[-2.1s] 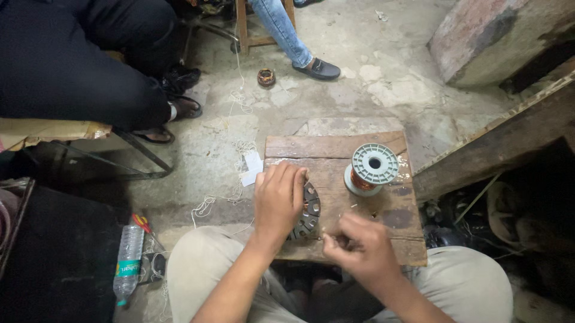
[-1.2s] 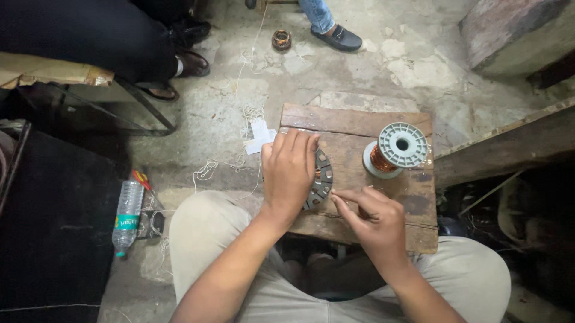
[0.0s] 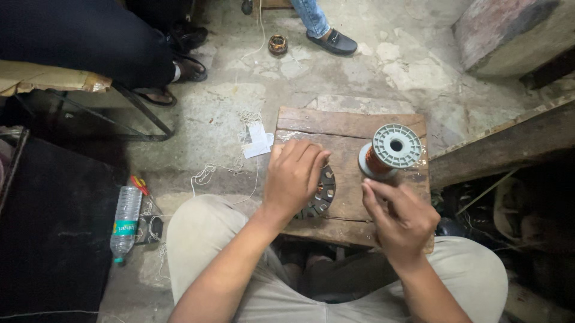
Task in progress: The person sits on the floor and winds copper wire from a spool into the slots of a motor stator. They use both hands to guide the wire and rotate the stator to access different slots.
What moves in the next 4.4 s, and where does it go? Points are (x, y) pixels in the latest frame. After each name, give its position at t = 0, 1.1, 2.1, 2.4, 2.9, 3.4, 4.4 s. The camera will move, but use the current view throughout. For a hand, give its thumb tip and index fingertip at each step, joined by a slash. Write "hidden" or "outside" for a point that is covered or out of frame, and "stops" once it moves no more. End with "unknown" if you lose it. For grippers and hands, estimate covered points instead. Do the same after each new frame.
thin copper wire strand: (358, 181) (385, 182) (412, 182) (403, 222) (370, 208) (336, 194) (346, 187)
left hand: (328, 154)/(322, 154) (327, 154)/(319, 157) (327, 153)/(319, 154) (319, 148)/(314, 150) (320, 148)/(314, 150) (319, 148)/(313, 147) (294, 141)/(295, 124)
right hand: (365, 185)/(369, 180) (406, 190)/(409, 177) (429, 186)/(440, 180) (421, 235)/(420, 223) (339, 219)/(342, 191) (339, 197)/(341, 191) (351, 187)/(355, 183)

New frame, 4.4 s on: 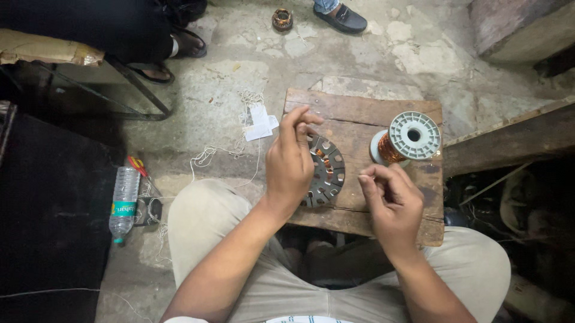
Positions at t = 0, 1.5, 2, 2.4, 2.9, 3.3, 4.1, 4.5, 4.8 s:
round slotted metal motor stator: (311, 171) (312, 170) (337, 156) (349, 143) (333, 146) (333, 152) (322, 142) (319, 139) (326, 144)
thin copper wire strand: (357, 176) hidden hidden hidden (369, 165) (371, 168) (354, 185) (357, 179) (359, 175)
left hand: (304, 125)/(306, 107) (312, 128)/(313, 108) (325, 180)/(329, 129) (338, 158)/(330, 127) (333, 153)/(321, 126) (335, 160)/(326, 132) (322, 146)/(311, 122) (319, 144)/(308, 121) (326, 150)/(315, 124)
right hand: (362, 176)/(366, 172) (329, 186)/(333, 168) (363, 169)/(364, 156) (369, 166)/(372, 151) (370, 170)/(369, 165) (370, 174)/(364, 173) (357, 191)/(364, 195) (353, 193)/(375, 160) (349, 185)/(355, 166)

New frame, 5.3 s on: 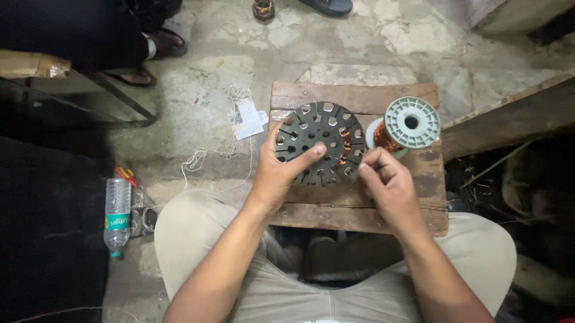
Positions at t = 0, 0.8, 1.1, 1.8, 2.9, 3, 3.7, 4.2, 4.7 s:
round slotted metal motor stator: (319, 144) (312, 141) (313, 142) (317, 146) (305, 136) (304, 137) (306, 137) (310, 138) (316, 145)
thin copper wire strand: (360, 164) (352, 176) (353, 175) (358, 173) (352, 182) (357, 181) hidden hidden (359, 163)
left hand: (322, 149)/(312, 123) (311, 145)/(300, 121) (314, 147)/(302, 120) (319, 152)/(307, 124) (303, 139)/(292, 117) (301, 139)/(292, 117) (304, 140)/(293, 116) (309, 144)/(296, 118) (318, 149)/(306, 122)
right hand: (361, 168)/(363, 172) (352, 178)/(373, 179) (357, 183)/(361, 157) (365, 179)/(365, 176) (356, 186)/(365, 185) (366, 187)/(370, 185) (465, 152)/(437, 133) (343, 183)/(348, 149) (362, 170)/(360, 168)

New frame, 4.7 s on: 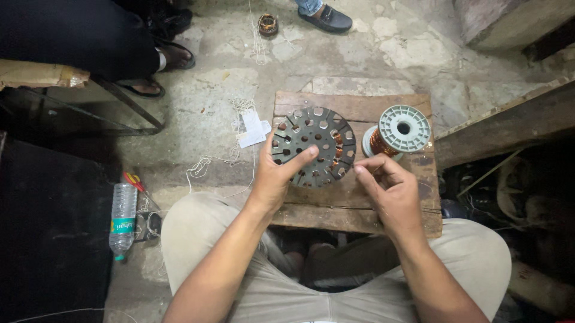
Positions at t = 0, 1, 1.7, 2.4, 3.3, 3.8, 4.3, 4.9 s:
round slotted metal motor stator: (313, 147) (301, 137) (295, 134) (300, 139) (307, 146) stops
thin copper wire strand: (354, 165) (361, 169) hidden hidden (341, 168) (348, 162) stops
left hand: (315, 151)/(304, 126) (298, 141)/(289, 121) (290, 137)/(283, 116) (297, 141)/(286, 120) (307, 148)/(297, 124) (311, 150)/(299, 123) stops
right hand: (357, 172)/(355, 170) (364, 175)/(366, 177) (535, 124)/(483, 106) (350, 196)/(353, 153) (341, 174)/(342, 166) (352, 171)/(351, 162) (347, 174)/(344, 169) (347, 169)/(345, 166)

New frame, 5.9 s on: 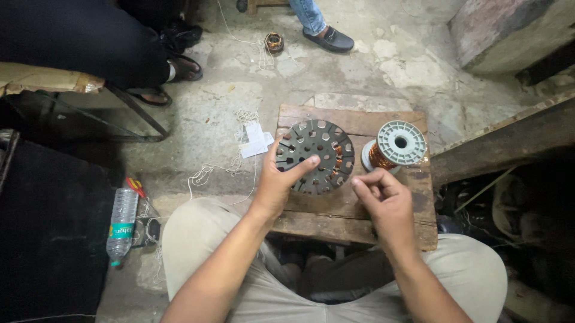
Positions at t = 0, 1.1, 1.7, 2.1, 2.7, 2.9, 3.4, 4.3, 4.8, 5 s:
round slotted metal motor stator: (314, 157) (302, 149) (314, 160) (309, 155) (311, 156) (313, 158) (314, 161) (304, 151) (307, 154) (315, 161)
thin copper wire strand: (351, 179) hidden (351, 181) (336, 194) (342, 188) (344, 186) (352, 180) (351, 190) (347, 188) (346, 188)
left hand: (316, 161)/(306, 137) (299, 151)/(293, 132) (313, 163)/(305, 139) (308, 158)/(299, 135) (309, 157)/(300, 137) (312, 160)/(303, 137) (315, 163)/(307, 140) (300, 153)/(294, 133) (304, 155)/(297, 135) (314, 162)/(305, 138)
right hand: (354, 182)/(356, 185) (363, 203)/(364, 166) (355, 185)/(351, 184) (341, 201)/(343, 199) (346, 197)/(352, 169) (344, 194)/(345, 183) (355, 186)/(352, 183) (354, 197)/(362, 195) (354, 203)/(349, 175) (345, 198)/(343, 181)

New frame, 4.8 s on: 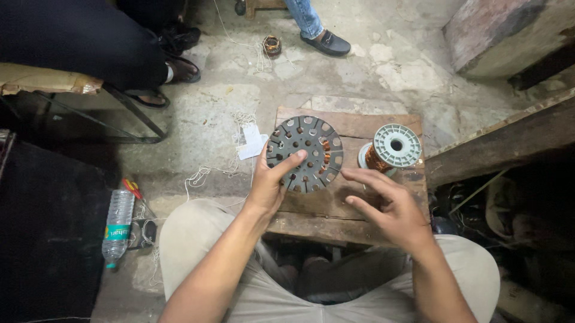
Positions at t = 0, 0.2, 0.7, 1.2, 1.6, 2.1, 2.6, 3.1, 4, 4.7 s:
round slotted metal motor stator: (305, 153) (312, 160) (315, 162) (314, 158) (304, 152) (307, 156) (309, 158) (314, 165) (306, 154) (304, 155)
thin copper wire strand: (344, 188) (342, 187) (352, 179) (333, 196) (350, 184) (350, 183) (350, 183) (350, 182) (332, 197) (364, 178)
left hand: (302, 155)/(295, 135) (311, 161)/(303, 137) (315, 163)/(308, 140) (316, 162)/(307, 138) (299, 153)/(295, 133) (305, 158)/(298, 136) (306, 160)/(300, 137) (314, 167)/(309, 141) (305, 156)/(296, 135) (301, 155)/(295, 136)
right hand: (351, 202)/(346, 174) (342, 197)/(340, 181) (353, 184)/(346, 185) (338, 202)/(336, 199) (353, 191)/(352, 183) (332, 200)/(340, 177) (366, 227)/(356, 179) (352, 189)/(350, 184) (337, 204)/(336, 199) (373, 185)/(377, 182)

